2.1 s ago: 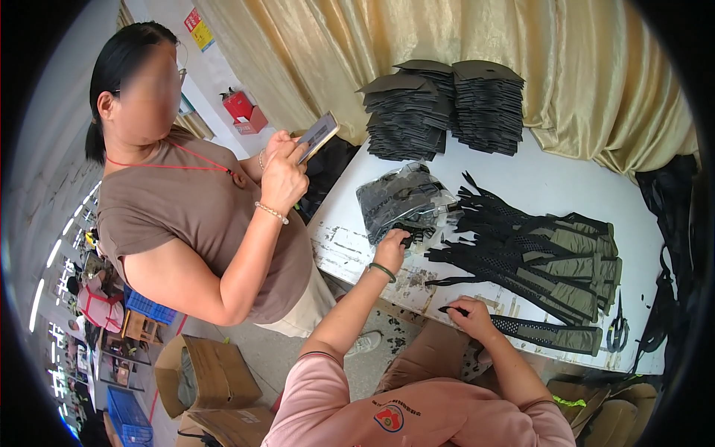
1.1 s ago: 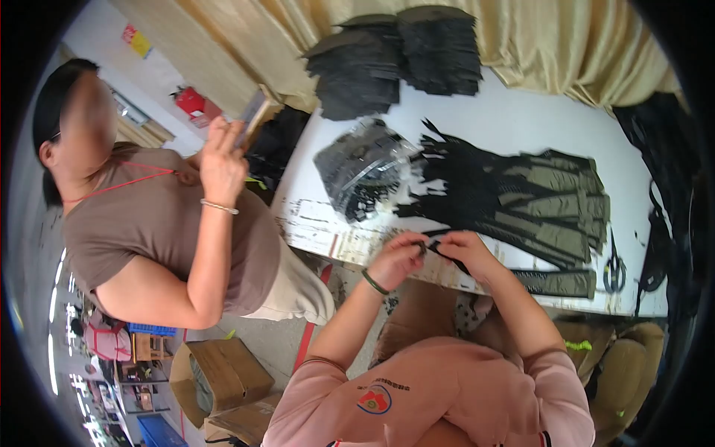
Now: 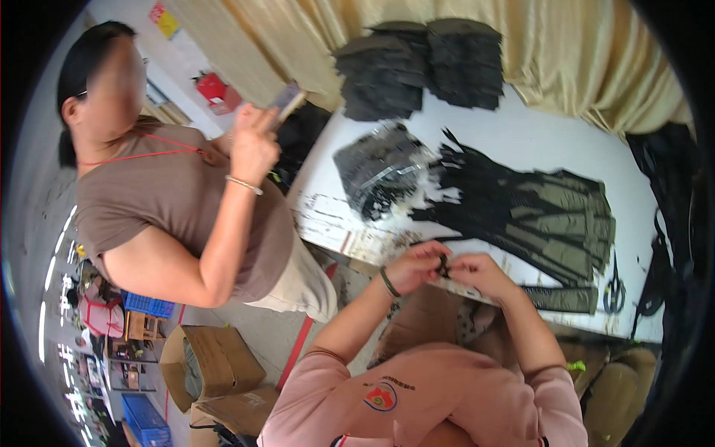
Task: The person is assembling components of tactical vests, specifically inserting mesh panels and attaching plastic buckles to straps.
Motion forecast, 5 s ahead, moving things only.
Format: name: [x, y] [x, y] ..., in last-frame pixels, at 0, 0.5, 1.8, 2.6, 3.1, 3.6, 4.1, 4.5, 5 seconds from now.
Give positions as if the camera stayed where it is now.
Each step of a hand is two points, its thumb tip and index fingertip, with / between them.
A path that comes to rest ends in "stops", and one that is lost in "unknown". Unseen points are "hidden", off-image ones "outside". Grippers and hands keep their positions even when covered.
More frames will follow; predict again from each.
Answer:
olive and black mesh strap: [534, 297] [539, 297] [539, 297] [533, 286] [532, 292] [535, 290] [537, 297] [507, 291] [458, 339]
black plastic buckle: [442, 266] [449, 264] [457, 257] [460, 256] [471, 264] [465, 274] [467, 284] [434, 265] [398, 309]
left hand: [438, 261]/[448, 252] [444, 261]/[454, 251] [452, 258]/[456, 253] [453, 254]/[451, 252] [465, 277]/[465, 270] [465, 283]/[465, 272] [468, 296]/[470, 286] [439, 278]/[433, 267] [393, 305]/[385, 302]
right hand: [454, 275]/[449, 272] [457, 272]/[452, 269] [465, 268]/[465, 261] [461, 268]/[473, 257] [467, 276]/[478, 267] [474, 269]/[471, 266] [475, 275]/[477, 277] [496, 300]/[497, 287] [509, 245]/[513, 229]

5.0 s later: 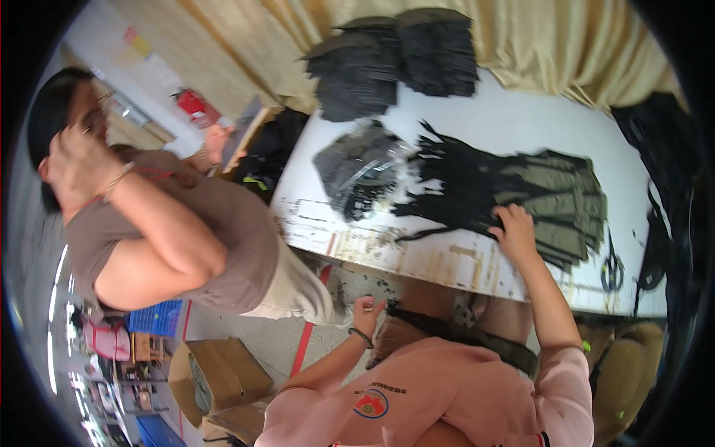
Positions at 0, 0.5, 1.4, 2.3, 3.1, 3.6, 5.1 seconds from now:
olive and black mesh strap: [503, 231] [491, 251] [505, 262] [527, 272] [527, 277] [528, 279] [531, 282]
black plastic buckle: hidden hidden hidden [361, 204] [419, 246] [434, 255] [440, 257]
left hand: [385, 303]/[378, 300] [437, 235]/[448, 232] [424, 256]/[421, 254] [370, 221]/[366, 211] [418, 250]/[417, 240] [426, 249]/[431, 247] [438, 248]/[442, 249]
right hand: [496, 232]/[500, 215] [501, 260]/[501, 249] [519, 271]/[519, 267] [440, 264]/[439, 261] [445, 257]/[442, 256] [442, 258]/[438, 258] [447, 263]/[445, 260]

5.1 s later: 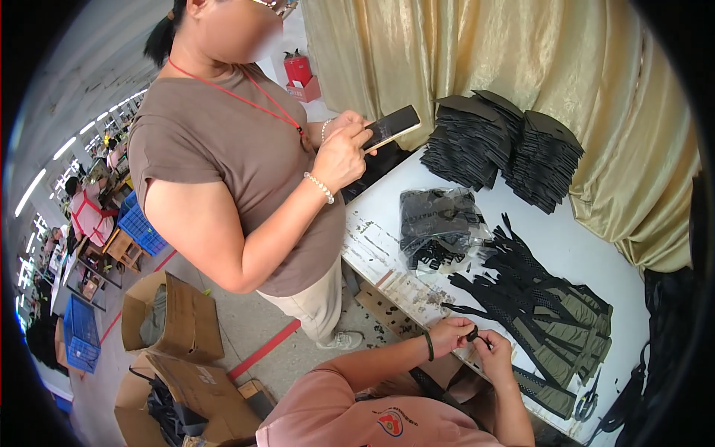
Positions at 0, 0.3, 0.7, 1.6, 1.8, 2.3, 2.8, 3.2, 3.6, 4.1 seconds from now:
olive and black mesh strap: [532, 384] [532, 385] [532, 384] [535, 385] [537, 385] [542, 389] [507, 387] [468, 397] [469, 391] [469, 391]
olive and black mesh strap: hidden hidden hidden hidden hidden [531, 342] [524, 336] [521, 337] [523, 335] [514, 353]
black plastic buckle: [471, 334] [471, 337] [473, 336] [491, 342] [492, 342] [490, 352] [425, 351] [419, 342] hidden hidden
left hand: [473, 326]/[475, 328] [472, 328]/[474, 330] [473, 328]/[476, 330] [485, 350]/[486, 343] [486, 358]/[488, 346] [484, 360]/[488, 355] [425, 352]/[424, 345] [427, 349]/[424, 335] [421, 349]/[412, 336] [486, 324]/[497, 332]
right hand: [477, 341]/[476, 338] [478, 343]/[482, 332] [475, 348]/[475, 341] [484, 350]/[497, 346] [486, 352]/[498, 348] [496, 352]/[494, 350] [522, 350]/[528, 344] [522, 350]/[532, 341] [531, 347]/[536, 342] [527, 363]/[534, 355]

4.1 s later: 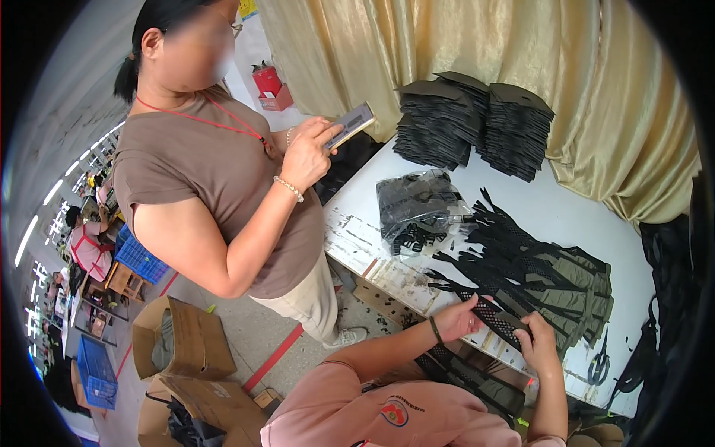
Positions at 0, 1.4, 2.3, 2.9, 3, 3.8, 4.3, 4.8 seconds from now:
olive and black mesh strap: [508, 324] [533, 346] [535, 347] [539, 358] [543, 354] [544, 357] [543, 352] [537, 361]
black plastic buckle: hidden hidden [412, 242] [459, 304] [459, 300] [468, 312] [468, 308] [474, 313]
left hand: [476, 298]/[489, 305] [424, 251]/[420, 250] [423, 250]/[417, 250] [459, 307]/[466, 298] [459, 302]/[466, 292] [470, 306]/[481, 302] [470, 303]/[480, 299] [475, 310]/[482, 305]
right hand: [523, 332]/[529, 323] [464, 322]/[463, 316] [465, 310]/[465, 306] [478, 310]/[475, 310] [479, 309]/[475, 308] [478, 322]/[475, 319] [480, 317]/[481, 311] [481, 321]/[481, 320]

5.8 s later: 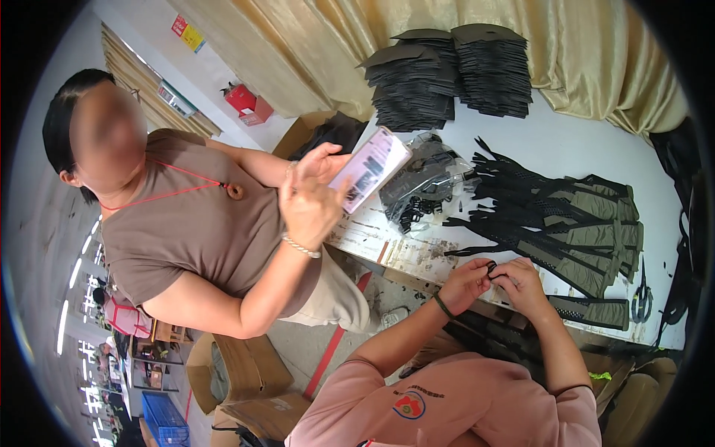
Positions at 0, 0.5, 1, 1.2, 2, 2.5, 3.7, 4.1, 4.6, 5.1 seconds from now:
olive and black mesh strap: [567, 308] [566, 298] [571, 301] [570, 301] [509, 335] stops
olive and black mesh strap: hidden [555, 259] [555, 259] [555, 259] [552, 259] [532, 278] [573, 296] [574, 296] [575, 299] [585, 304]
black plastic buckle: [492, 270] [495, 270] [508, 273] [509, 273] [445, 300] hidden hidden hidden hidden hidden
black plastic buckle: hidden hidden hidden hidden hidden hidden hidden [428, 206] [457, 222] [492, 267]
left hand: [484, 268]/[489, 263] [493, 264]/[491, 264] [502, 282]/[503, 276] [506, 292]/[507, 283] [442, 304]/[439, 287] [498, 253]/[512, 255] [428, 213]/[422, 205] [437, 212]/[426, 207] [460, 227]/[456, 225] [490, 273]/[492, 263]
right hand: [499, 282]/[498, 276] [501, 286]/[508, 275] [508, 285]/[519, 277] [512, 282]/[520, 274] [555, 264]/[559, 252] [554, 287]/[559, 281] [492, 288]/[492, 284] [494, 288]/[493, 284] [496, 276]/[494, 275] [503, 276]/[501, 279]

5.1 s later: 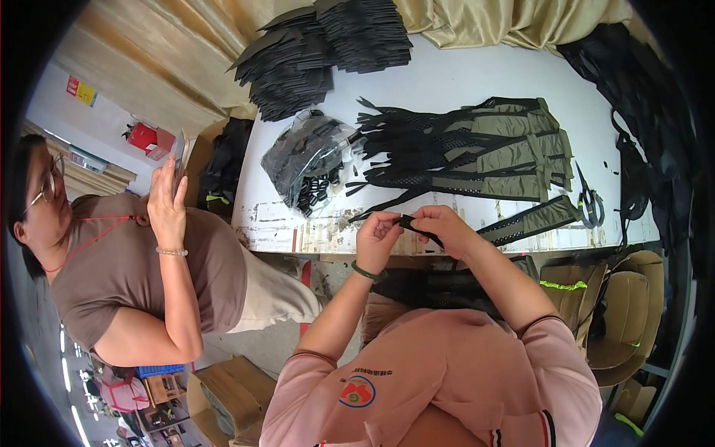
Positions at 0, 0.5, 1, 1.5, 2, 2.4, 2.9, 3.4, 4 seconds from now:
black plastic buckle: [400, 220] [404, 218] [408, 221] [411, 223] [415, 223] [416, 223] [417, 223] [430, 222] [431, 247]
left hand: [401, 227]/[398, 216] [403, 230]/[400, 216] [409, 235]/[404, 220] [404, 231]/[404, 221] [408, 232]/[408, 225] [403, 223]/[407, 220] [415, 221]/[412, 223] [427, 238]/[423, 227] [426, 259]/[427, 248]
right hand: [414, 225]/[413, 229] [416, 224]/[413, 227] [417, 224]/[415, 227] [419, 229]/[415, 228] [424, 231]/[420, 228] [426, 238]/[423, 233] [428, 238]/[429, 231] [428, 233]/[438, 223] [436, 225]/[433, 229]

